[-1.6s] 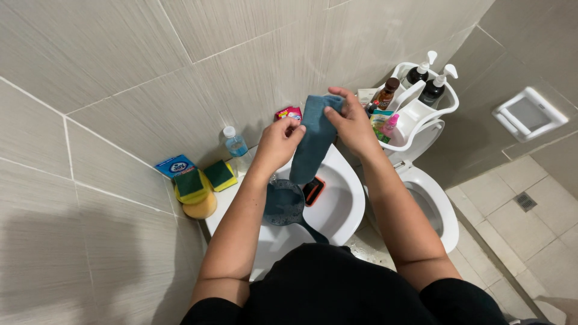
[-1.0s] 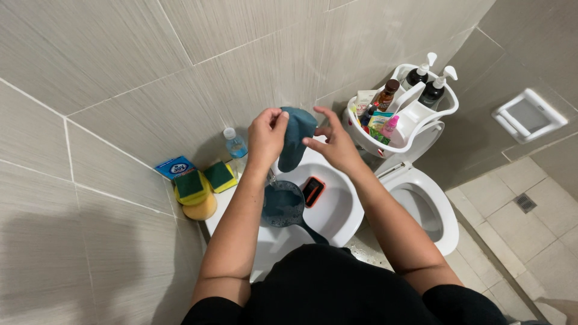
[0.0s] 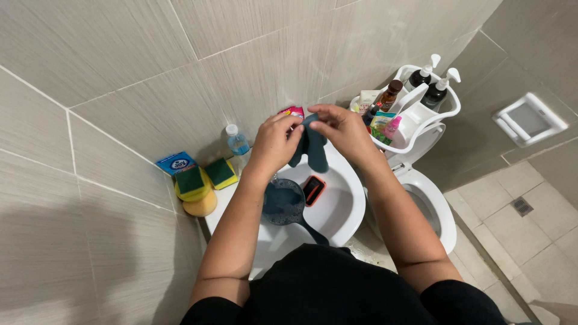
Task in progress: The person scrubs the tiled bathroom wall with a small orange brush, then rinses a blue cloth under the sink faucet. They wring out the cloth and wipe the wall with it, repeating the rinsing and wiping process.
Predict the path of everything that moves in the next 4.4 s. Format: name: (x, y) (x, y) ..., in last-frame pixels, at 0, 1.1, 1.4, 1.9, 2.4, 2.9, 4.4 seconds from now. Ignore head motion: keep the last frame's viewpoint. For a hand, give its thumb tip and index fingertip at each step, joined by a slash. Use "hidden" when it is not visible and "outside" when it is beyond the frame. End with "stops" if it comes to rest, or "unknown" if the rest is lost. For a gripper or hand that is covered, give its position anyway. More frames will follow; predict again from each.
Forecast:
blue cloth: (312, 143) (303, 139) (296, 140) (284, 116) (266, 104) (247, 90) outside
left hand: (302, 126)/(304, 121) (304, 124)/(303, 117) (289, 118)/(287, 114) (270, 100)/(263, 89) (259, 101)/(250, 78) (237, 82)/(238, 73) outside
right hand: (311, 127)/(310, 110) (318, 135)/(315, 122) (316, 131)/(312, 125) (288, 109)/(297, 103) (266, 88)/(258, 69) (260, 84)/(262, 62) outside

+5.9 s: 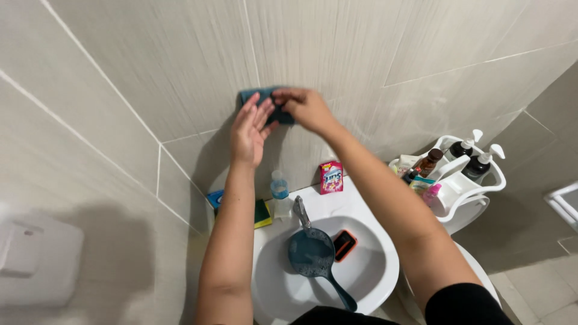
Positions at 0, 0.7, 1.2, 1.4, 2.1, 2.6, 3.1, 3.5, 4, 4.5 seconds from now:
blue cloth: (271, 105) (307, 121) (312, 141) (315, 108) (331, 135) (335, 121) (359, 99) (364, 130) (382, 115) (421, 89)
left hand: (253, 107)/(256, 95) (297, 118)/(299, 112) (304, 139)/(304, 133) (302, 104)/(304, 96) (322, 129)/(324, 126) (327, 118)/(327, 112) (354, 88)/(355, 87) (362, 122)/(361, 122) (382, 105)/(379, 105) (422, 76)/(415, 76)
right hand: (288, 105)/(274, 94) (322, 123)/(311, 115) (325, 139)/(316, 135) (332, 110)/(319, 103) (343, 136)/(333, 131) (345, 124)/(336, 115) (376, 100)/(362, 92) (377, 130)/(366, 125) (394, 112)/(385, 111) (439, 91)/(426, 79)

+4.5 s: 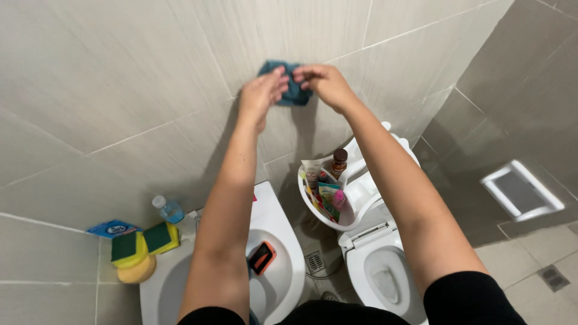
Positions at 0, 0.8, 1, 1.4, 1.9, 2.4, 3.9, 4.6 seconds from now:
blue cloth: (288, 83) (307, 115) (305, 74) (317, 50) (353, 104) (370, 82) (384, 63) (401, 48)
left hand: (278, 70)/(281, 67) (307, 113)/(305, 106) (299, 73)/(297, 64) (312, 41)/(313, 35) (359, 97)/(356, 102) (373, 75)/(367, 73) (392, 67)/(384, 53) (403, 19)/(408, 30)
right hand: (310, 84)/(294, 71) (319, 120)/(313, 108) (318, 84)/(309, 65) (334, 56)/(325, 39) (365, 103)/(360, 98) (381, 88)/(372, 74) (393, 72)/(388, 57) (407, 60)/(404, 40)

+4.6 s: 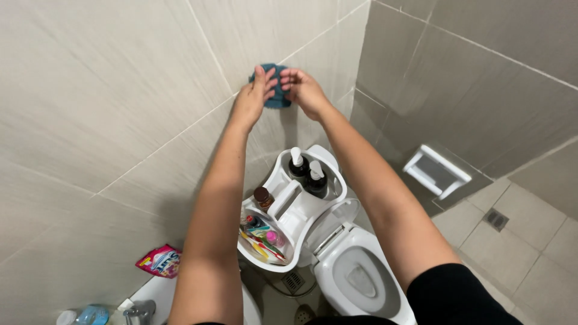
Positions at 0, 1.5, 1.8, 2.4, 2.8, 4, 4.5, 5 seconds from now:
blue cloth: (275, 86) (324, 74) (323, 101) (324, 47) (345, 37) (358, 37) (375, 44) (375, 64)
left hand: (259, 65)/(275, 67) (322, 54)/(329, 60) (328, 84)/(326, 98) (308, 35)/(320, 34) (326, 12)/(343, 17) (351, 12)/(357, 23) (382, 9)/(384, 28) (375, 45)/(381, 51)
right hand: (290, 93)/(281, 73) (332, 84)/(331, 65) (329, 105)/(330, 95) (338, 55)/(327, 37) (357, 38)/(347, 26) (374, 35)/(368, 29) (376, 48)/(377, 43) (384, 76)/(384, 74)

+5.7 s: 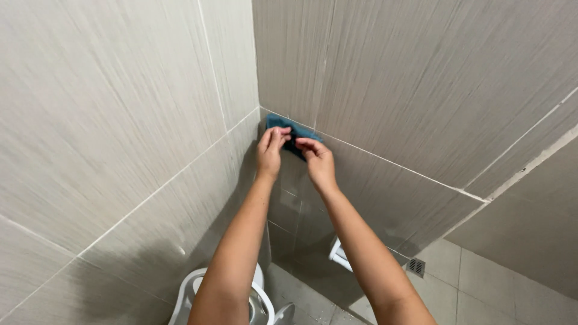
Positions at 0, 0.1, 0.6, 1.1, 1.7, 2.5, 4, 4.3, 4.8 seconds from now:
blue cloth: (293, 136) (293, 146) (306, 189) (299, 163) (322, 138) (346, 211) (402, 238) (420, 223) (463, 214)
left hand: (277, 126)/(286, 127) (280, 139)/(287, 138) (299, 181)/(303, 180) (281, 154)/(287, 149) (311, 137)/(312, 129) (328, 194)/(340, 203) (388, 219)/(396, 229) (398, 201)/(410, 208) (448, 198)/(459, 199)
right hand: (304, 150)/(296, 138) (305, 160)/(298, 142) (317, 200)/(310, 185) (308, 168)/(302, 150) (339, 158)/(329, 137) (359, 222)/(352, 209) (417, 251)/(410, 237) (436, 231)/(432, 216) (466, 219)/(478, 213)

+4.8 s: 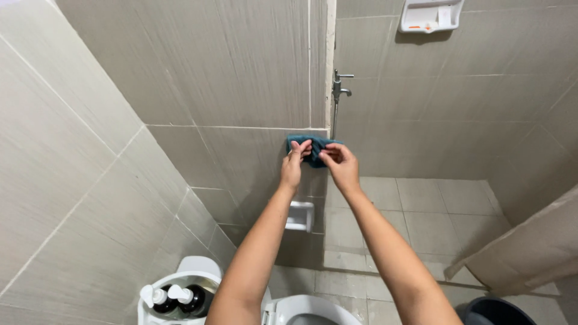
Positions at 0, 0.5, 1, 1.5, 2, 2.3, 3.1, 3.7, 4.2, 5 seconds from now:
blue cloth: (314, 151) (324, 192) (325, 199) (272, 231) outside outside outside outside outside outside
left hand: (294, 142)/(310, 140) (310, 176)/(325, 187) (303, 189)/(319, 196) (265, 237)/(257, 220) outside outside outside outside outside outside
right hand: (319, 154)/(326, 145) (327, 195)/(334, 192) (330, 203)/(333, 200) (285, 231)/(284, 225) (190, 320)/(186, 315) outside outside outside outside outside

